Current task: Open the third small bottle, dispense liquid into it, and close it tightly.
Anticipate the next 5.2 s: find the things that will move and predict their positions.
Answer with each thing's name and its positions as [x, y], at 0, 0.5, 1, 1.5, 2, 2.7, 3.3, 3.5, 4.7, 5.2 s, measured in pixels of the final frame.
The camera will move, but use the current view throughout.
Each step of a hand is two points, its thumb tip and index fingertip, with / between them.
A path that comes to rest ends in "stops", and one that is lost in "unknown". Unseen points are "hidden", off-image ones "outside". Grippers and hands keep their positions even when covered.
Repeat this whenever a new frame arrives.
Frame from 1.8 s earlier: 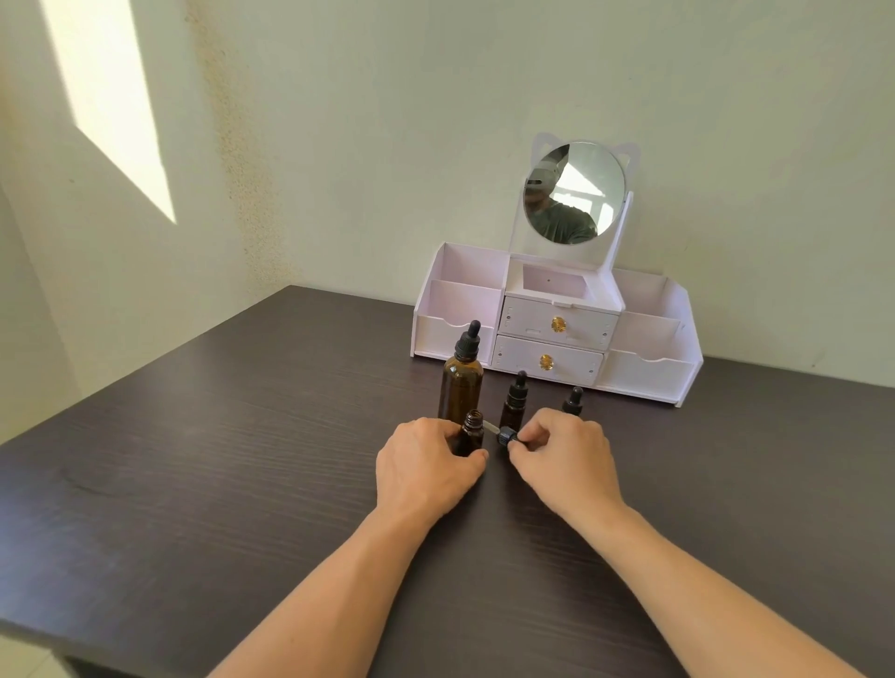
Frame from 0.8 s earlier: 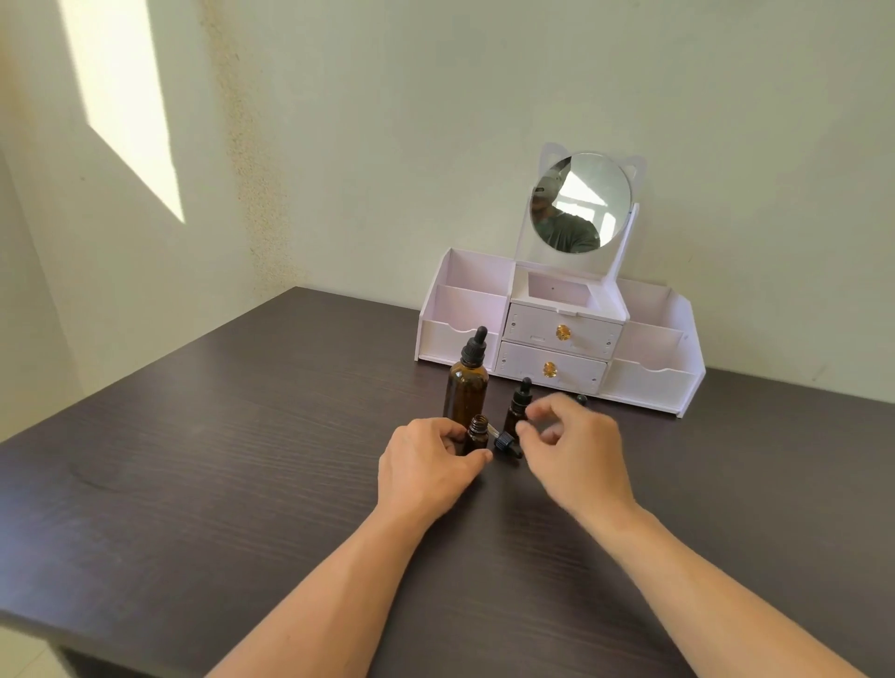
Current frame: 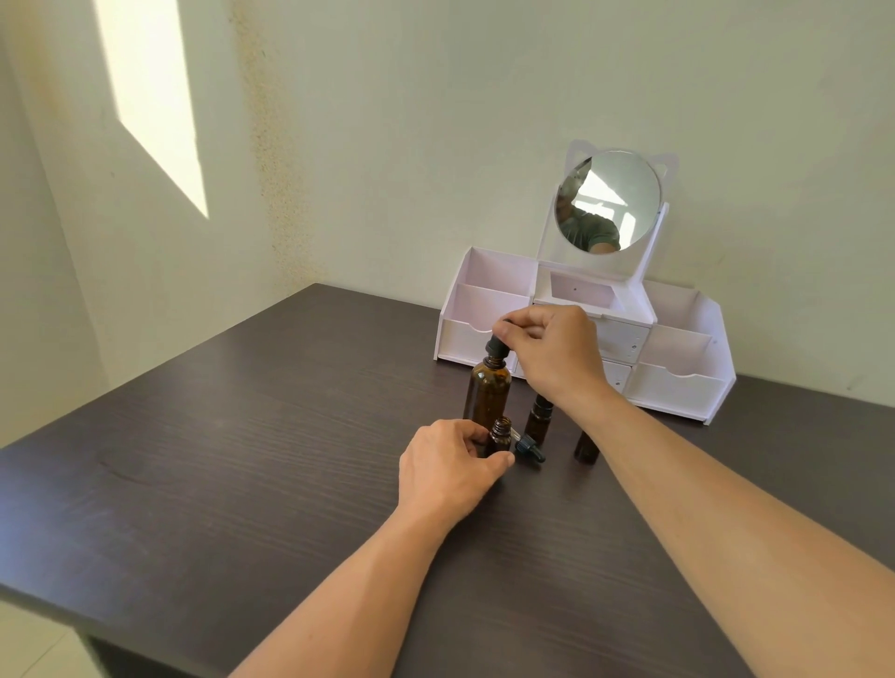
large black dropper cap with glass pipette: [498, 347] [502, 332] [549, 258] [537, 340] [533, 341] [530, 269] [499, 340] [501, 343] [531, 345] [539, 322]
right hand: [498, 322]/[498, 321] [501, 308]/[499, 310] [555, 230]/[554, 228] [535, 313]/[535, 318] [531, 314]/[530, 317] [532, 241]/[529, 242] [496, 316]/[497, 318] [500, 318]/[499, 322] [528, 319]/[526, 321] [538, 297]/[534, 298]

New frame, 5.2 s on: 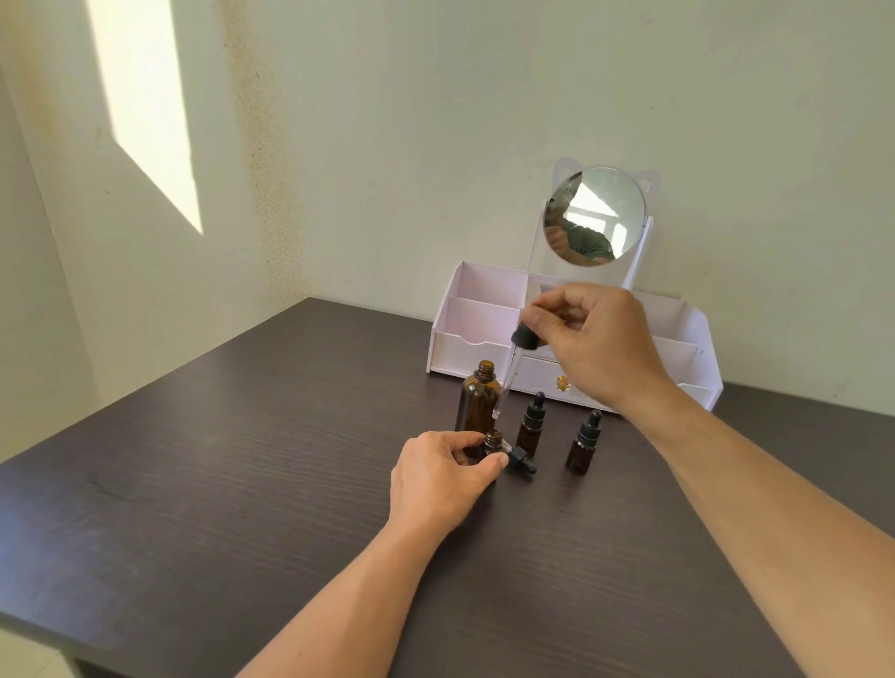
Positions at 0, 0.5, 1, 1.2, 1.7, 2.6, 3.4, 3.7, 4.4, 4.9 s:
large black dropper cap with glass pipette: [527, 335] [516, 300] [493, 352] [493, 352] [530, 280] [520, 353] [523, 347] [534, 289] [490, 352] [486, 364]
right hand: [526, 311]/[521, 312] [517, 272]/[514, 276] [495, 329]/[485, 326] [493, 327]/[485, 326] [530, 253]/[532, 255] [509, 323]/[522, 334] [514, 318]/[524, 328] [532, 260]/[539, 267] [488, 327]/[481, 328] [480, 339]/[481, 341]

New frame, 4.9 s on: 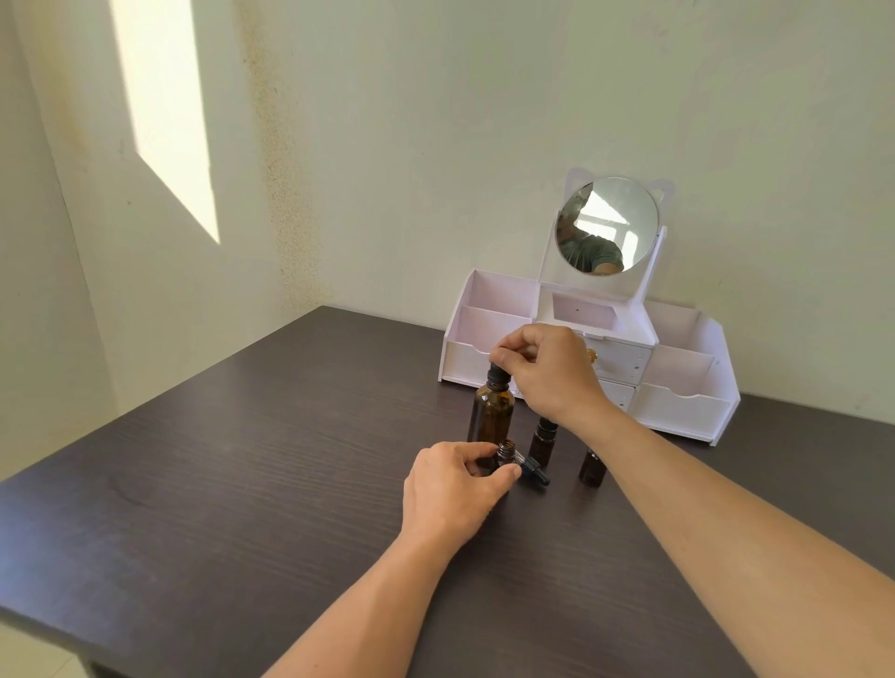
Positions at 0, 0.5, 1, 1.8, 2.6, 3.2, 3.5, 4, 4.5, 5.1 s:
large black dropper cap with glass pipette: [499, 375] [503, 361] [546, 293] [533, 374] [539, 359] [553, 324] [548, 295] [538, 302] [498, 377] [499, 374]
right hand: [493, 350]/[494, 351] [499, 337]/[501, 340] [549, 267]/[547, 267] [528, 346]/[529, 352] [539, 329]/[537, 334] [555, 297]/[554, 300] [552, 268]/[555, 269] [540, 274]/[542, 276] [493, 352]/[497, 352] [524, 445]/[533, 437]

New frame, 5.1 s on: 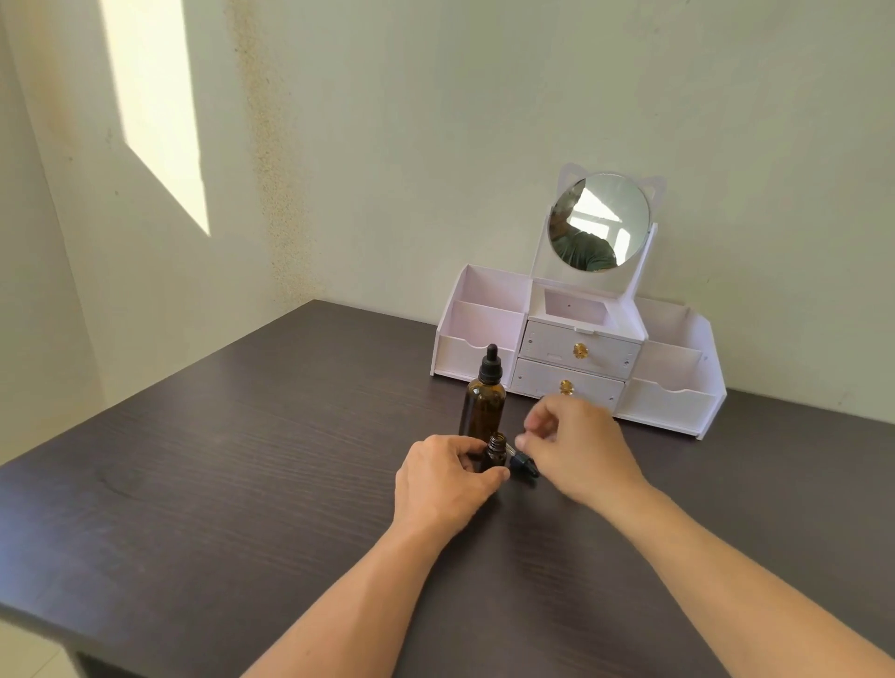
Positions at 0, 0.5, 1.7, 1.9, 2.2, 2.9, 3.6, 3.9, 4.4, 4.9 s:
small black dropper cap: [522, 461] [535, 447] [500, 434] stops
left hand: [510, 458]/[494, 436] [508, 454]/[487, 427] [510, 454]/[485, 427] [510, 454]/[487, 427] [507, 455]/[488, 431] [508, 454]/[487, 429] [509, 455]/[488, 431] [508, 457]/[491, 434] [506, 465]/[494, 477] [507, 461]/[495, 433]
right hand: [515, 437]/[523, 429] [537, 450]/[538, 437] [507, 417]/[487, 399] [495, 417]/[486, 403] [481, 415]/[499, 418] [479, 419]/[511, 421] [484, 428]/[498, 420] [487, 434]/[491, 425] [481, 428]/[499, 427] [527, 537]/[514, 474]

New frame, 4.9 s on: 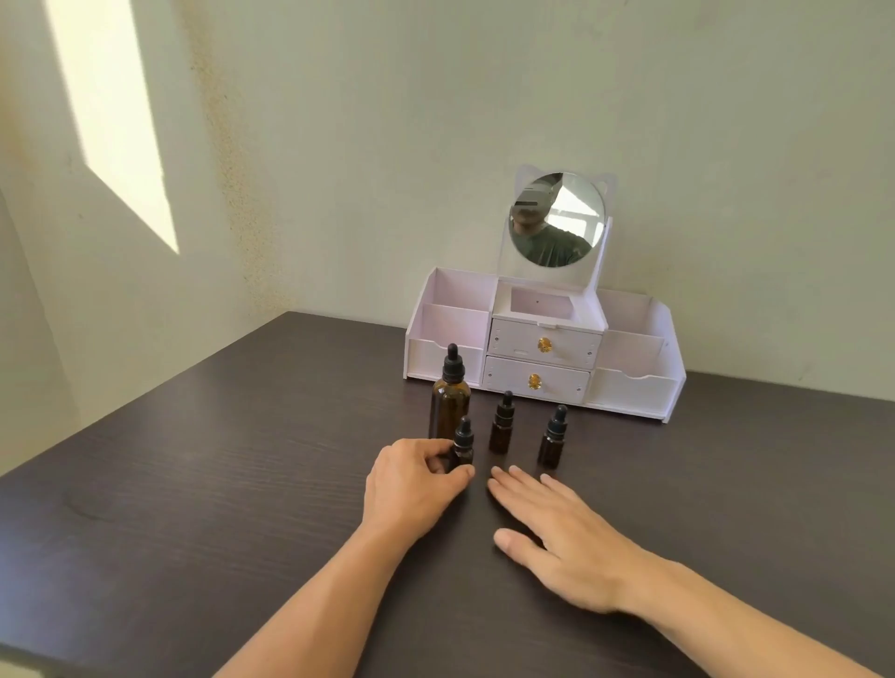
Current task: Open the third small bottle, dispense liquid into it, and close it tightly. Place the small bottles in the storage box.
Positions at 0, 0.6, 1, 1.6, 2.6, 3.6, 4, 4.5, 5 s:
small amber glass bottle: [461, 459] [583, 484] [622, 464] stops
small black dropper cap: [464, 435] [595, 459] [636, 438] stops
left hand: [474, 457]/[463, 431] [599, 485]/[580, 458] [636, 461]/[614, 441] [521, 464]/[492, 483] [455, 441]/[430, 405] [455, 443]/[431, 408] [456, 443]/[433, 408] [462, 443]/[440, 397] [460, 440]/[441, 401]
right hand: [494, 529]/[481, 469] [675, 529]/[656, 477] [672, 524]/[663, 472] [636, 474]/[630, 463] [449, 369]/[439, 358] [443, 373]/[451, 365] [444, 369]/[451, 362] [451, 376]/[440, 365] [445, 372]/[439, 361]

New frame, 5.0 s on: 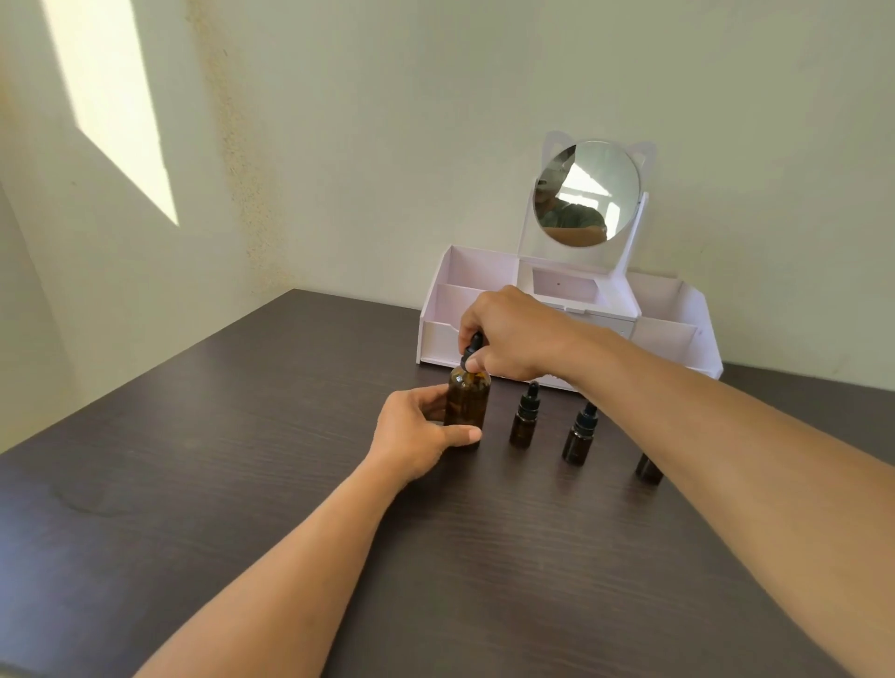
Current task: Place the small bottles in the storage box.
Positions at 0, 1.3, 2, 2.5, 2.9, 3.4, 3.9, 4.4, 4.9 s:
large black dropper cap with glass pipette: [474, 351] [466, 355] [464, 350] [463, 350] [463, 348] [463, 348] [463, 348] [463, 349] [473, 327]
large amber glass bottle: [466, 401] [461, 405] [460, 400] [458, 399] [459, 400] [459, 400] [459, 400] [460, 398] [469, 370]
left hand: [480, 433]/[458, 390] [478, 441]/[453, 401] [479, 434]/[450, 389] [476, 436]/[446, 387] [482, 442]/[427, 387] [459, 431]/[433, 412] [464, 436]/[426, 408] [477, 428]/[438, 396] [480, 393]/[446, 375]
right hand: [466, 360]/[459, 348] [619, 549]/[590, 484] [582, 520]/[565, 461] [578, 518]/[571, 461] [655, 563]/[639, 499] [653, 559]/[644, 497] [656, 562]/[646, 499] [667, 527]/[668, 501] [661, 514]/[652, 496]

